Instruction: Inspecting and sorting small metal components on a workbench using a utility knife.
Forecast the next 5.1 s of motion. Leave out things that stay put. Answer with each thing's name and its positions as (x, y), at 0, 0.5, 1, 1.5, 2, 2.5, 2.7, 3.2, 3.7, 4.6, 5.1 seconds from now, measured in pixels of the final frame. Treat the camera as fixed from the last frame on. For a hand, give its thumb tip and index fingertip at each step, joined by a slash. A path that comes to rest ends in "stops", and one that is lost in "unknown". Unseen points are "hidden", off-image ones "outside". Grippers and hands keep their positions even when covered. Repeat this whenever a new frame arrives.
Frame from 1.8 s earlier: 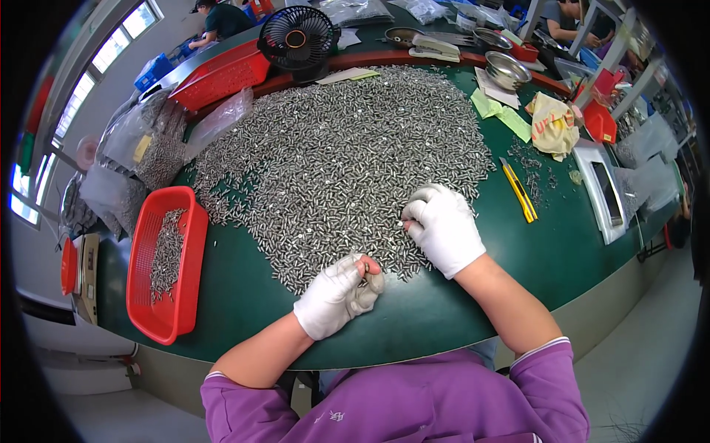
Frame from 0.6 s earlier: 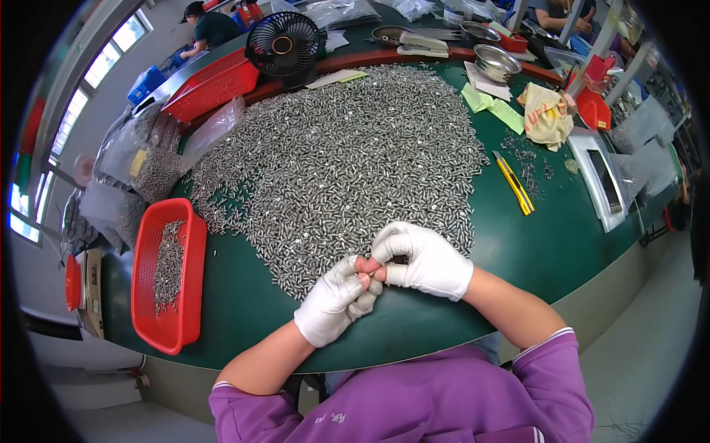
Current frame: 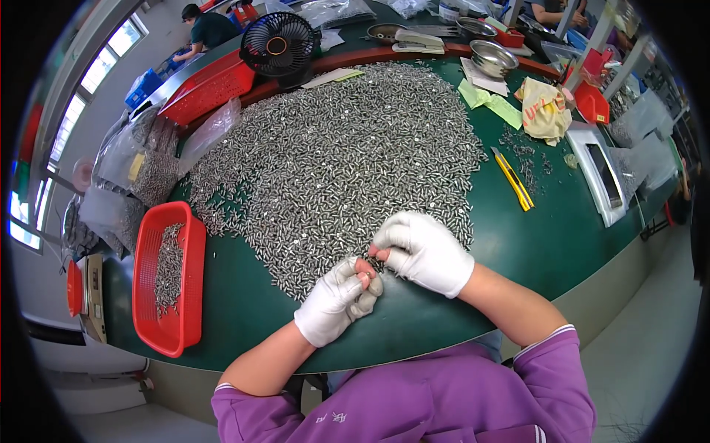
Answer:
yellow utility knife: (513, 179) (513, 179) (513, 179) (513, 179) (513, 179) (513, 179) (513, 179) (513, 179) (510, 215) (496, 293) (439, 327)
left hand: (364, 276)/(371, 275) (359, 268)/(372, 273) (362, 273)/(370, 273) (365, 278)/(369, 277) (360, 265)/(367, 265) (353, 254)/(361, 254) (348, 258)/(360, 262) (349, 253)/(354, 256) (380, 300)/(375, 294) (392, 304)/(386, 299) (400, 315)/(393, 313)
right hand: (378, 257)/(378, 249) (406, 218)/(410, 213) (401, 220)/(399, 215) (377, 281)/(377, 264) (374, 271)/(374, 258) (371, 264)/(369, 251) (371, 271)/(371, 259) (375, 246)/(375, 235) (493, 157)/(491, 154) (499, 305)/(506, 277) (453, 351)/(440, 322)

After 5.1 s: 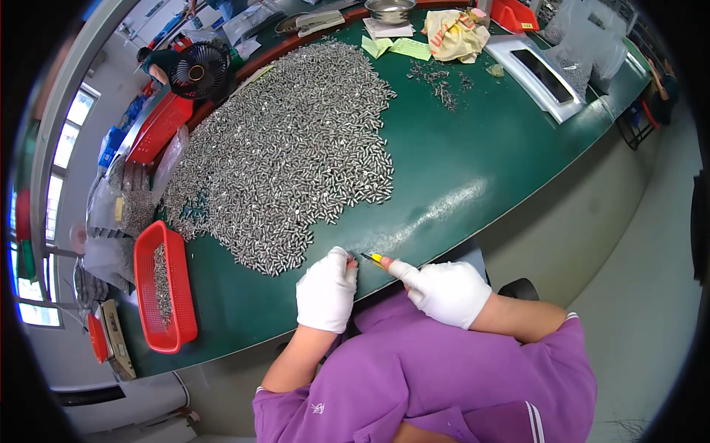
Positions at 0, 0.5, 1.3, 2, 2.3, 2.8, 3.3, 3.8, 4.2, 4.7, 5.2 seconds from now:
yellow utility knife: (388, 265) (380, 265) (442, 120) (419, 130) stops
left hand: (352, 263)/(343, 262) (353, 264)/(344, 263) (312, 226)/(315, 235) (273, 197)/(273, 189) (281, 205)/(286, 198) (284, 210)/(292, 206) (289, 210)/(301, 205) (298, 211)/(307, 205) (304, 213)/(313, 204) (294, 207)/(305, 211) (297, 210)/(303, 207)
right hand: (414, 288)/(390, 260) (409, 289)/(381, 261) (461, 152)/(443, 121) (341, 168)/(339, 163) (335, 166)/(337, 163) (344, 163)/(345, 157) (332, 173)/(333, 168) (317, 196)/(315, 187) (315, 208)/(307, 203) (318, 197)/(307, 194) (328, 180)/(324, 176)

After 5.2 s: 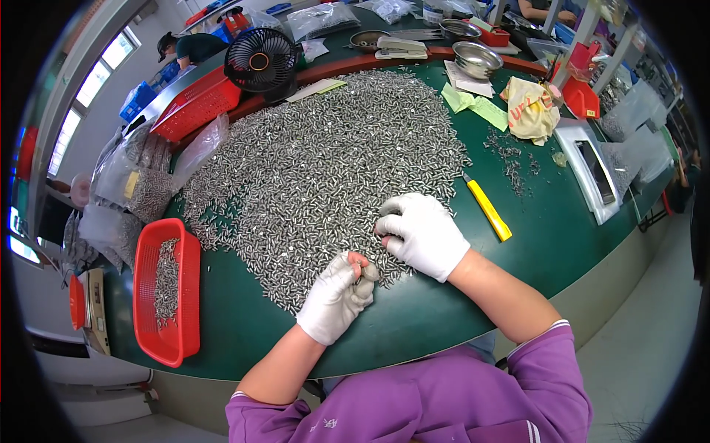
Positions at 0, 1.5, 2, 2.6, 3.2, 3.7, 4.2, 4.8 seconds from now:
left hand: (355, 266)/(360, 263) (349, 259)/(358, 264) (350, 259)/(358, 263) (350, 259)/(356, 255) (364, 256)/(370, 250) (369, 261)/(375, 254) (361, 269)/(368, 258) (360, 261)/(370, 263)
right hand: (388, 236)/(384, 231) (382, 243)/(383, 236) (375, 249)/(372, 240) (373, 243)/(372, 235) (381, 237)/(378, 228) (375, 263)/(384, 248) (369, 273)/(366, 258) (384, 238)/(379, 224)

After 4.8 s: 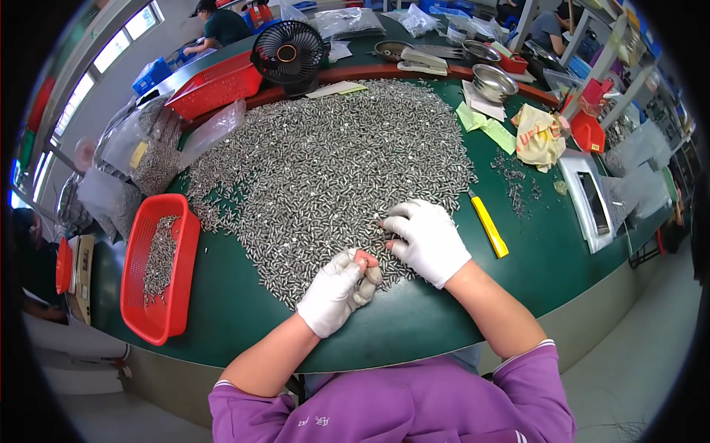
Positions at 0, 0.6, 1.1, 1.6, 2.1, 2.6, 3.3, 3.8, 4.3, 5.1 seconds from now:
left hand: (363, 260)/(372, 263) (364, 263)/(372, 257) (369, 263)/(374, 261) (360, 254)/(371, 263) (355, 261)/(360, 260) (354, 262)/(359, 256) (351, 257)/(359, 265) (361, 263)/(367, 259) (359, 256)/(366, 262) (363, 262)/(370, 263)
right hand: (388, 241)/(385, 227) (379, 254)/(380, 247) (375, 263)/(376, 253) (389, 239)/(389, 231) (377, 244)/(380, 233) (369, 253)/(369, 243) (396, 230)/(401, 226) (374, 257)/(379, 248) (398, 232)/(398, 220) (376, 273)/(383, 255)

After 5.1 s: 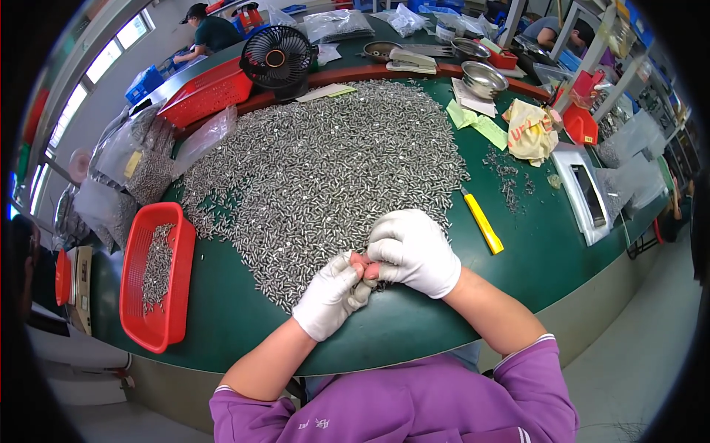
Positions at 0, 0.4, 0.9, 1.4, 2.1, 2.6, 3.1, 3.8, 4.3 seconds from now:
right hand: (369, 274)/(375, 256) (377, 243)/(380, 231) (383, 234)/(385, 227) (366, 262)/(365, 254) (380, 238)/(383, 234) (367, 263)/(364, 252) (383, 239)/(384, 233) (382, 239)/(385, 233) (376, 241)/(378, 235)

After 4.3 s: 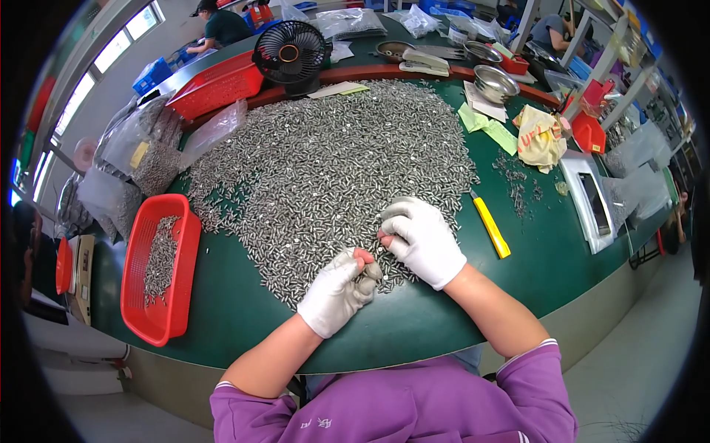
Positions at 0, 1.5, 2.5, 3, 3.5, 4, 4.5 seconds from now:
left hand: (358, 258)/(364, 259) (351, 256)/(360, 252) (358, 262)/(365, 259) (371, 265)/(379, 264) (361, 256)/(374, 259) (371, 263)/(377, 266) (363, 256)/(374, 262)
right hand: (385, 240)/(387, 235) (392, 235)/(393, 230) (392, 239)/(390, 231) (386, 252)/(372, 241) (396, 231)/(397, 227) (381, 261)/(379, 251) (409, 230)/(410, 225)

